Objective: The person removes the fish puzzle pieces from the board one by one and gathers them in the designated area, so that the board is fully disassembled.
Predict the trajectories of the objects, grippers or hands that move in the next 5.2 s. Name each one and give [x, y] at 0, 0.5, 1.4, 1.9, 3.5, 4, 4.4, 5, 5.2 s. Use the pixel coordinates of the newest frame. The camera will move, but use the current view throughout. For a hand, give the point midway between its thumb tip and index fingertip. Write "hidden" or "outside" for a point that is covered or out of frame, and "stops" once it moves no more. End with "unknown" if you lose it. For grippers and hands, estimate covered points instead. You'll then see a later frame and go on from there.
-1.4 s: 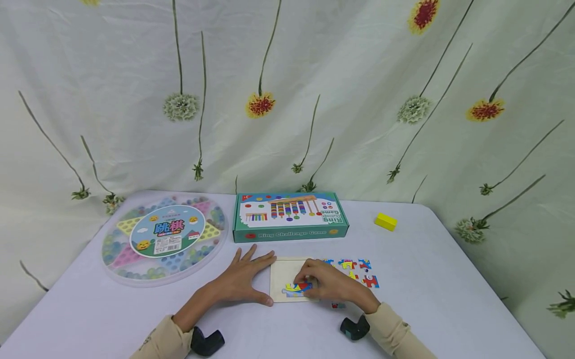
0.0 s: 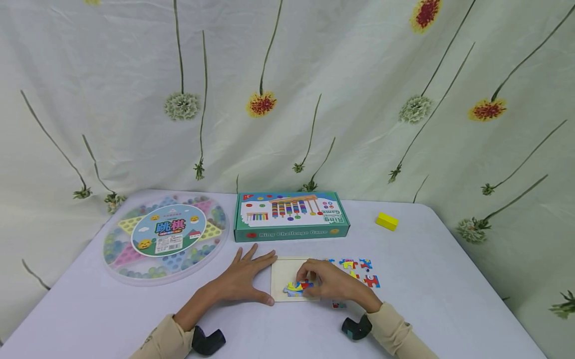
yellow and blue puzzle piece: [293, 289] [294, 289] [294, 285] [307, 284] [355, 292] [359, 298] stops
right hand: [289, 287] [290, 289] [290, 283] [303, 280] [348, 291] [352, 295] stops

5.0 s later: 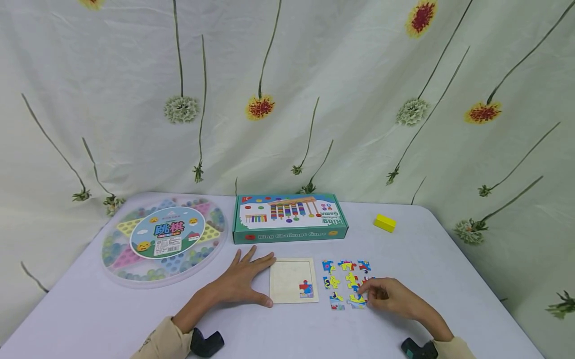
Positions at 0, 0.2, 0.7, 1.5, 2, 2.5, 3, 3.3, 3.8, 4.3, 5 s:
red and blue puzzle piece: [306, 289] [306, 289] [306, 289] [306, 289] [306, 288] [306, 288] [307, 288] [306, 287] [310, 285] [332, 284] [360, 287]
right hand: [352, 298] [351, 297] [336, 286] [295, 286] [295, 288] [296, 288] [296, 285] [295, 283] [298, 279] [322, 279] [348, 280]

